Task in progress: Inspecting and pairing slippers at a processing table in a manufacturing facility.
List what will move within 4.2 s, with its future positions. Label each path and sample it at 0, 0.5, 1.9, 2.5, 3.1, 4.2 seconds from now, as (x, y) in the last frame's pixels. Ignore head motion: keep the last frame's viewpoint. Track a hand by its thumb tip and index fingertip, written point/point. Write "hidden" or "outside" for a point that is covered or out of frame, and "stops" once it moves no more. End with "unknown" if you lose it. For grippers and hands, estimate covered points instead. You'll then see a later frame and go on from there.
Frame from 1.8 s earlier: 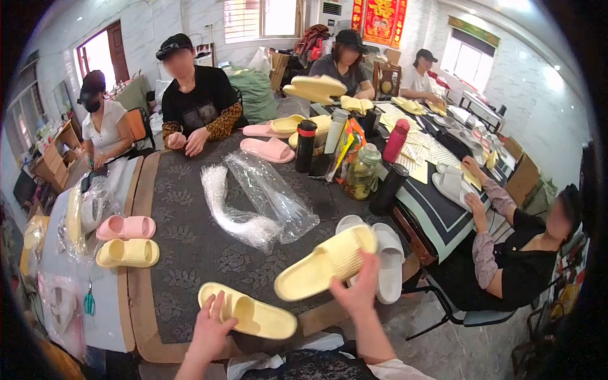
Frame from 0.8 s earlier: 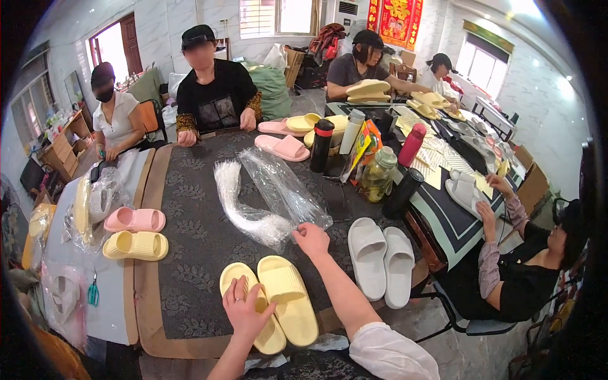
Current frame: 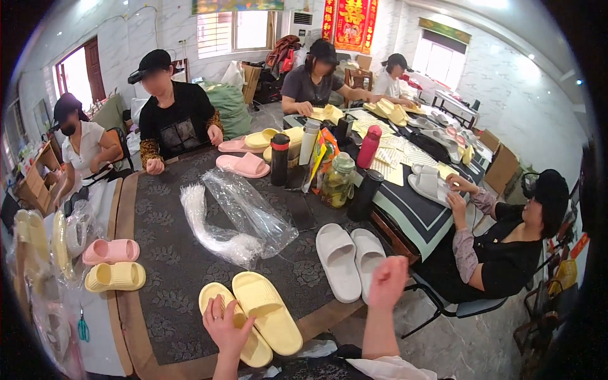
thin clear plastic tie: (279, 277) (264, 325) (240, 340) hidden hidden (292, 321)
left hand: (251, 319)/(235, 306) (266, 336)/(255, 320) (225, 332)/(222, 320) (218, 307)/(213, 303) (222, 307)/(209, 307) (197, 285)/(199, 289)
right hand: (394, 259)/(393, 267) (282, 330)/(274, 321) (261, 351)/(268, 350) (226, 326)/(235, 324) (228, 323)/(236, 322) (308, 323)/(310, 322)

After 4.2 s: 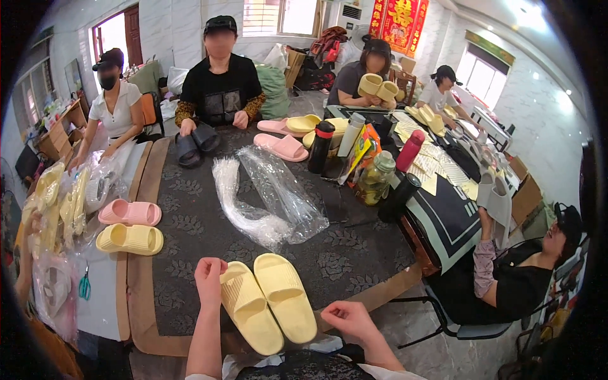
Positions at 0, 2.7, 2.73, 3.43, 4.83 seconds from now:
thin clear plastic tie: (309, 311) (262, 252) (262, 252) (261, 256) (266, 258)
left hand: (218, 260)/(220, 263) (255, 255)/(257, 253) (254, 256)/(257, 252) (257, 256)/(260, 253) (263, 259)/(263, 258)
right hand: (324, 316)/(326, 315) (263, 259)/(262, 257) (264, 259)/(263, 258) (265, 262)/(266, 259) (269, 261)/(271, 260)

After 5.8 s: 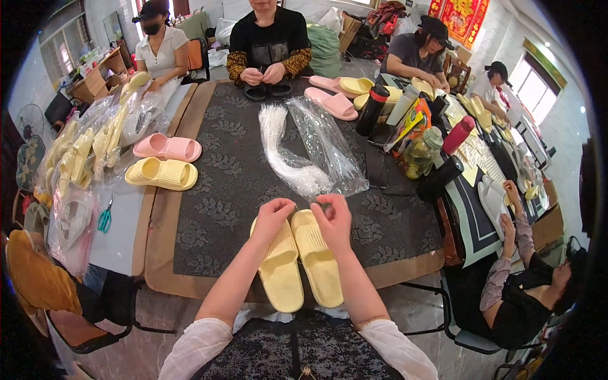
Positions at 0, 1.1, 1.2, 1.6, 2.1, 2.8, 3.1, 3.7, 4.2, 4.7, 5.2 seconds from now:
yellow slipper: (278, 264) (285, 264) (290, 263) (372, 258) (415, 234) (549, 211) stops
yellow slipper: (318, 259) (325, 257) (327, 256) (399, 255) (436, 236) (515, 197) stops
yellow slipper: (148, 173) (148, 176) (147, 174) (165, 204) (270, 272) (266, 262) (269, 259) (276, 252) (239, 263) (271, 252) (269, 253)
yellow slipper: (172, 175) (175, 177) (175, 177) (179, 225) (304, 268) (305, 256) (307, 256) (315, 253) (350, 257) (309, 255) (309, 255)
thin clear plastic tie: (306, 202) hidden hidden hidden hidden hidden hidden hidden hidden hidden (348, 183)
left hand: (293, 206)/(294, 206) (197, 173)/(177, 161) (187, 180)/(168, 162) (192, 235)/(179, 206) (249, 280)/(267, 262) (255, 283)/(238, 258) (275, 279)/(247, 250) (278, 264)/(260, 237) (229, 256)/(229, 237) (272, 244)/(280, 228) (268, 242)/(277, 229)
right hand: (314, 208)/(318, 207) (303, 262)/(323, 265) (299, 262)/(316, 265) (376, 258)/(385, 265) (413, 237)/(436, 232) (294, 270)/(327, 237) (292, 272)/(325, 241) (297, 269)/(334, 241) (357, 263)/(356, 233) (324, 218)/(327, 201) (354, 184)/(350, 182)

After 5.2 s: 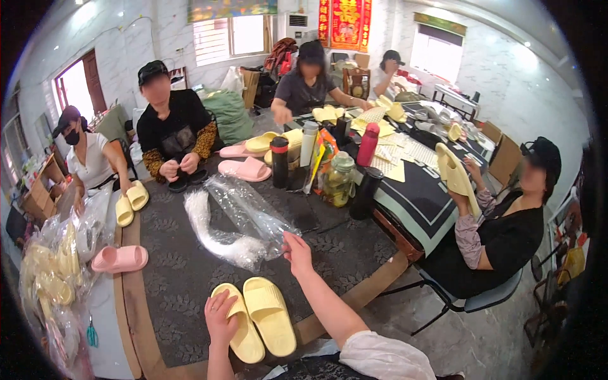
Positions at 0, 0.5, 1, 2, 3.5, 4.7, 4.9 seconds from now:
thin clear plastic tie: (283, 237) (450, 261) (253, 325) (257, 336) (236, 307) (304, 314) (308, 307)
left hand: (234, 314)/(236, 300) (235, 313)/(236, 298) (252, 330)/(248, 320) (212, 311)/(211, 302) (221, 300)/(227, 295) (224, 292)/(224, 293) (228, 293)/(227, 296)
right hand: (289, 235)/(285, 235) (430, 261)/(422, 261) (258, 331)/(258, 329) (264, 336)/(270, 337) (241, 324)/(247, 325) (319, 315)/(319, 312) (328, 301)/(326, 302)

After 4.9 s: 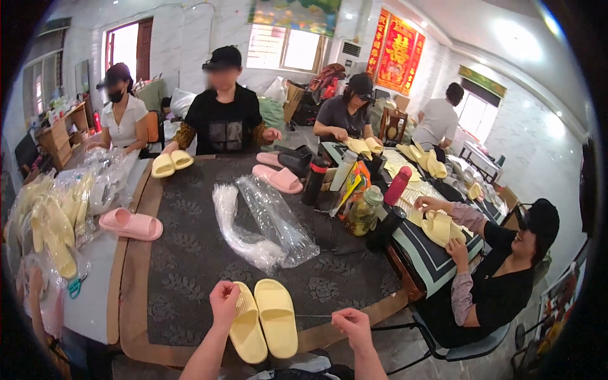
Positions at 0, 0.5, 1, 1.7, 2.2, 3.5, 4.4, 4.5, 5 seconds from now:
thin clear plastic tie: (312, 316) (265, 304) (266, 301) (265, 305) (266, 304) (251, 273) (252, 271) (252, 273) (251, 276)
left hand: (235, 286)/(234, 287) (257, 281)/(256, 277) (268, 291)/(265, 288) (268, 294)/(265, 295) (267, 295)/(265, 294) (244, 272)/(245, 271) stops
right hand: (332, 314)/(330, 315) (278, 317)/(276, 321) (267, 311)/(267, 309) (267, 310)/(266, 312) (266, 312)/(264, 312) (254, 277)/(256, 273) (258, 277)/(259, 278) (257, 279)/(258, 280) (254, 282)/(257, 282)

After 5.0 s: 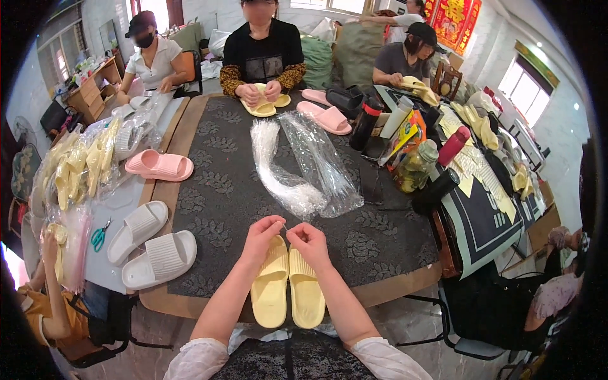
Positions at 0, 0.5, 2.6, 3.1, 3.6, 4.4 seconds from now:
yellow slipper: (270, 282) (270, 282) (270, 282) (269, 283) (317, 290) (407, 257)
yellow slipper: (307, 285) (307, 285) (307, 285) (305, 282) (349, 267) (430, 250)
light grey slipper: (138, 232) (138, 232) (138, 232) (138, 232) (182, 252) (260, 271)
light grey slipper: (159, 260) (159, 260) (159, 260) (164, 259) (217, 267) (304, 280)
thin clear plastic tie: (286, 228) (289, 229) (302, 211) (288, 235) (303, 237) hidden
left hand: (280, 224)/(283, 221) (283, 230)/(285, 229) (269, 215)/(270, 208) (139, 259)/(127, 238) (195, 257)/(192, 238) (276, 280)/(269, 260)
right hand: (288, 234)/(291, 235) (289, 231)/(289, 232) (322, 220)/(323, 217) (300, 295)/(310, 286) (329, 281)/(336, 281) (337, 261)/(339, 251)

